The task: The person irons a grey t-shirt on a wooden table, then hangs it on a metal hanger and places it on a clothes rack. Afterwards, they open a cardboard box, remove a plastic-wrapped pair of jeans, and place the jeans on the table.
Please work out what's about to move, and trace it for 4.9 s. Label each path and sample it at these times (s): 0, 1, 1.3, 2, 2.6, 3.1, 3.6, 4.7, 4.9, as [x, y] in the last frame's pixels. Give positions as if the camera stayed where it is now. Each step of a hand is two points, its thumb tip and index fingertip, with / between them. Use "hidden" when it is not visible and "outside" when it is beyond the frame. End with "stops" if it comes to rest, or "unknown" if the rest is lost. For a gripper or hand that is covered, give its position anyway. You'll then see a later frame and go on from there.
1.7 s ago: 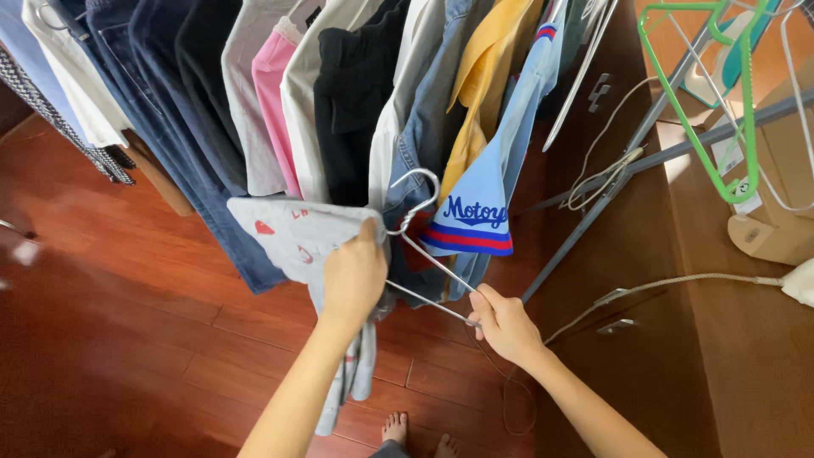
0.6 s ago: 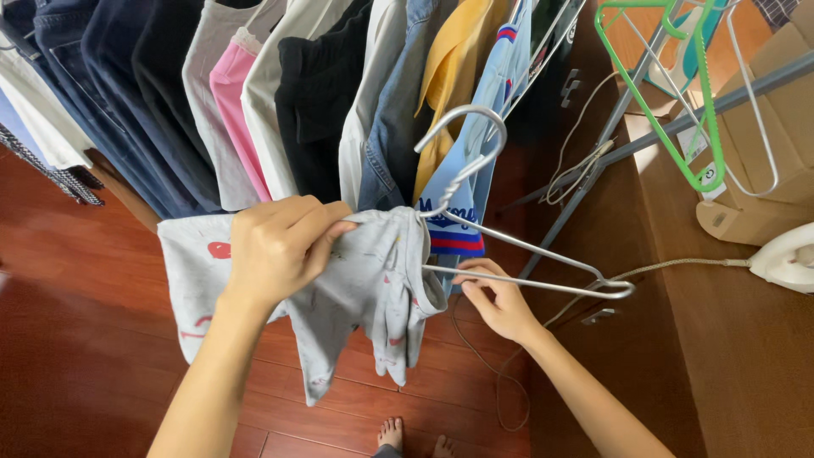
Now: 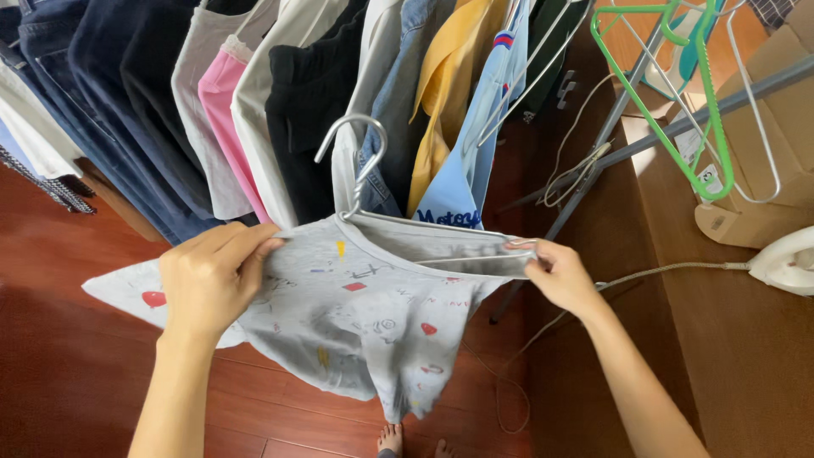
grey patterned t-shirt: [356, 305] [396, 285] [423, 294] [434, 304] [437, 301] [435, 299] [399, 311] [394, 353] [369, 345]
silver metal hanger: [362, 216] [447, 235] [486, 238] [491, 224] [489, 222] [461, 221] [423, 238] [343, 294] [321, 284]
left hand: [275, 240]/[276, 241] [381, 249]/[379, 248] [405, 256]/[402, 254] [303, 250]/[311, 229] [322, 241]/[320, 218] [362, 242]/[358, 237] [342, 250]/[337, 244] [361, 302]/[372, 303] [348, 293]/[361, 296]
right hand: [527, 270]/[511, 254] [526, 259]/[533, 256] [505, 260]/[512, 257] [588, 250]/[592, 250] [582, 253]/[585, 253] [631, 256]/[610, 230] [547, 308]/[530, 281] [437, 360]/[471, 351] [534, 158]/[531, 178]

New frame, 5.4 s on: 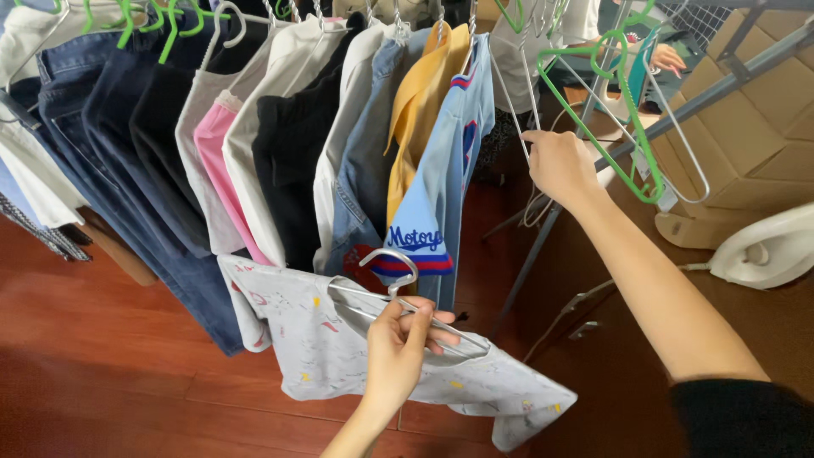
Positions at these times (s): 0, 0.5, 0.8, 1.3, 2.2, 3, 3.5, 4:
grey patterned t-shirt: [382, 350] [620, 440] [661, 425] [581, 300] [476, 227] [480, 202] [545, 154] [545, 154]
silver metal hanger: [397, 299] [610, 323] [653, 292] [594, 156] [517, 26] [511, 29] [561, 55] hidden
white wire hanger: [521, 102] [645, 108] [696, 118] [693, 85] [614, 80] [597, 89] [657, 85] [657, 85]
green plastic hanger: [604, 114] [616, 120] [653, 122] [642, 105] [626, 71] [621, 76] [669, 75] [669, 75]
left hand: [426, 312]/[435, 319] [653, 344]/[657, 342] [678, 311]/[683, 311] [601, 184]/[585, 169] [518, 45]/[521, 41] [521, 61]/[502, 49] [721, 162]/[748, 153] outside
right hand: [545, 157]/[526, 145] [635, 147]/[619, 144] [686, 146]/[660, 144] [664, 156]/[646, 143] [604, 152]/[610, 164] [602, 123]/[597, 126] [764, 206]/[748, 216] outside

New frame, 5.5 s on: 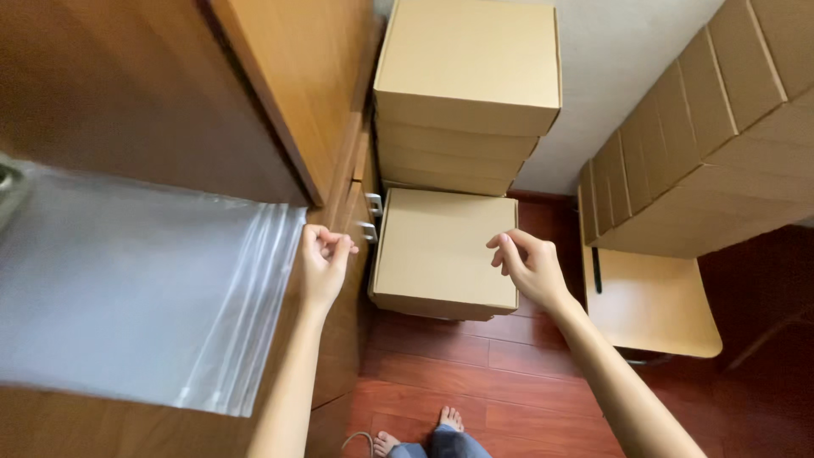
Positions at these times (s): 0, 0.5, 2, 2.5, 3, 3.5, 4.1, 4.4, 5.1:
brown cardboard box: [445, 251] [445, 251] [460, 249] [492, 229] [516, 208] [496, 256] outside outside outside
left hand: [346, 246]/[332, 245] [389, 260]/[389, 252] [384, 279]/[380, 279] [380, 278]/[376, 270] [415, 291]/[405, 283] [438, 424]/[419, 412] outside outside outside
right hand: [502, 245]/[491, 257] [509, 265]/[501, 263] [541, 274]/[547, 275] [613, 262]/[587, 269] [649, 210]/[633, 223] [626, 207]/[605, 217] [393, 308]/[392, 305] [235, 397]/[261, 363] outside/[138, 439]

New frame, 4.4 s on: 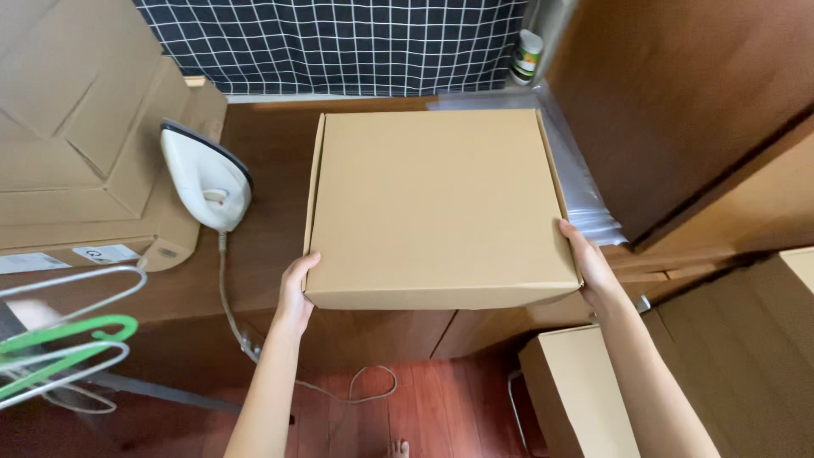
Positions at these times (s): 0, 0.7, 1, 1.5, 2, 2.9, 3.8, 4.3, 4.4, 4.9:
brown cardboard box: [436, 206] [365, 185] [363, 182] [361, 172] [357, 167] [355, 160] [358, 155] [363, 139] [363, 133] [369, 136]
stack of clear plastic bags: [572, 172] [572, 172] [572, 172] [520, 111] [509, 128] [515, 161] [524, 180] [532, 181] stops
left hand: [322, 261]/[320, 264] [275, 237]/[275, 241] [272, 231]/[270, 241] [274, 212]/[269, 224] [270, 204]/[265, 216] [269, 199]/[271, 203] [272, 181]/[266, 198] [273, 162]/[274, 183] [272, 167]/[273, 183] [281, 181]/[275, 192]
right hand: [558, 225]/[555, 240] [460, 178]/[463, 199] [461, 174]/[461, 201] [474, 217]/[462, 200] [470, 218]/[468, 216] [463, 218]/[461, 192] [464, 193]/[454, 185] [461, 152]/[454, 154] [456, 152]/[452, 151] [451, 139]/[456, 145]

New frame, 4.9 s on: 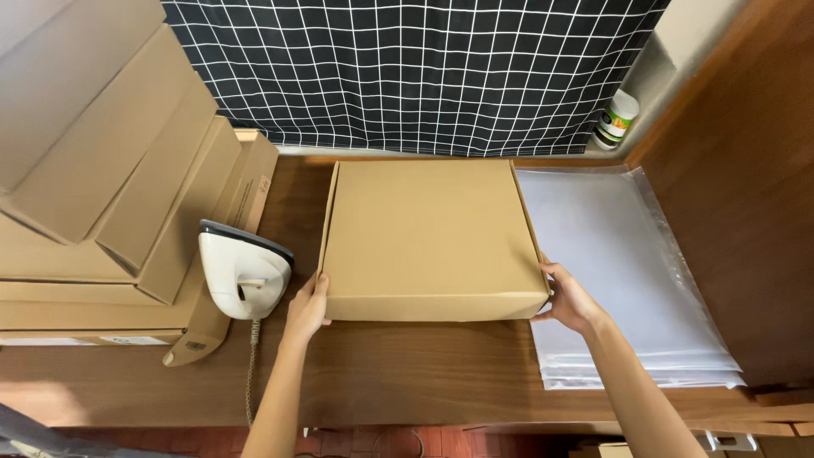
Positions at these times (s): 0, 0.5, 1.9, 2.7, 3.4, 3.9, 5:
brown cardboard box: [432, 238] [429, 246] [439, 251] [430, 243] [424, 208] [432, 189] [428, 214]
left hand: [327, 281]/[319, 283] [325, 278]/[317, 278] [319, 295]/[324, 273] [311, 261]/[311, 236] [305, 158]/[299, 153] [337, 93]/[313, 53] [329, 224]/[326, 206]
right hand: [537, 262]/[537, 254] [533, 282]/[540, 272] [600, 245]/[566, 266] [514, 243]/[521, 235] [520, 216]/[519, 205] stops

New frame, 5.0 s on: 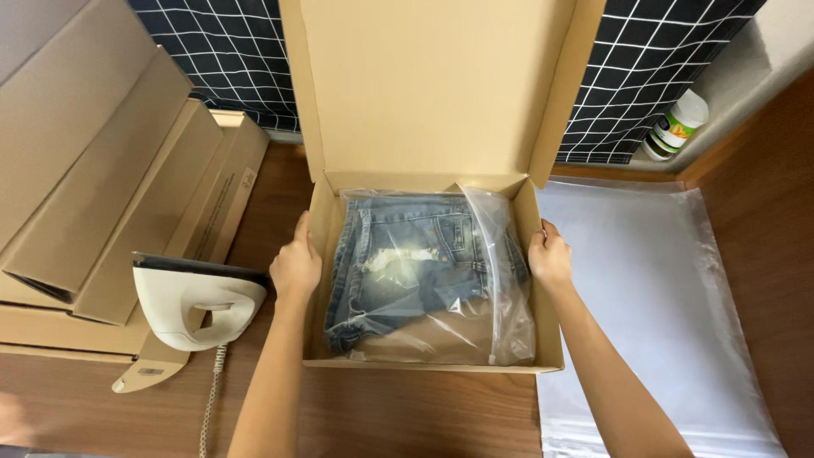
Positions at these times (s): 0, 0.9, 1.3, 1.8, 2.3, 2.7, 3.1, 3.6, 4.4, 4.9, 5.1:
plastic-wrapped jeans: [426, 274] [426, 274] [426, 274] [426, 274] [426, 274] [426, 274] [426, 274] [427, 276] [479, 236] [651, 263] [670, 278]
left hand: [308, 245]/[307, 221] [311, 245]/[307, 225] [311, 246]/[307, 225] [310, 245]/[306, 225] [311, 246]/[307, 226] [312, 247]/[304, 223] [352, 276]/[351, 240] [362, 287]/[334, 277] [403, 227]/[392, 210] [601, 199]/[612, 180] [642, 210]/[655, 200]
right hand: [540, 237]/[539, 228] [540, 237]/[538, 231] [541, 236]/[539, 230] [542, 237]/[541, 231] [541, 236]/[540, 231] [540, 242]/[553, 214] [508, 261]/[493, 237] [493, 259]/[518, 229] [544, 221]/[559, 207] [727, 296]/[747, 302] [731, 331]/[742, 338]

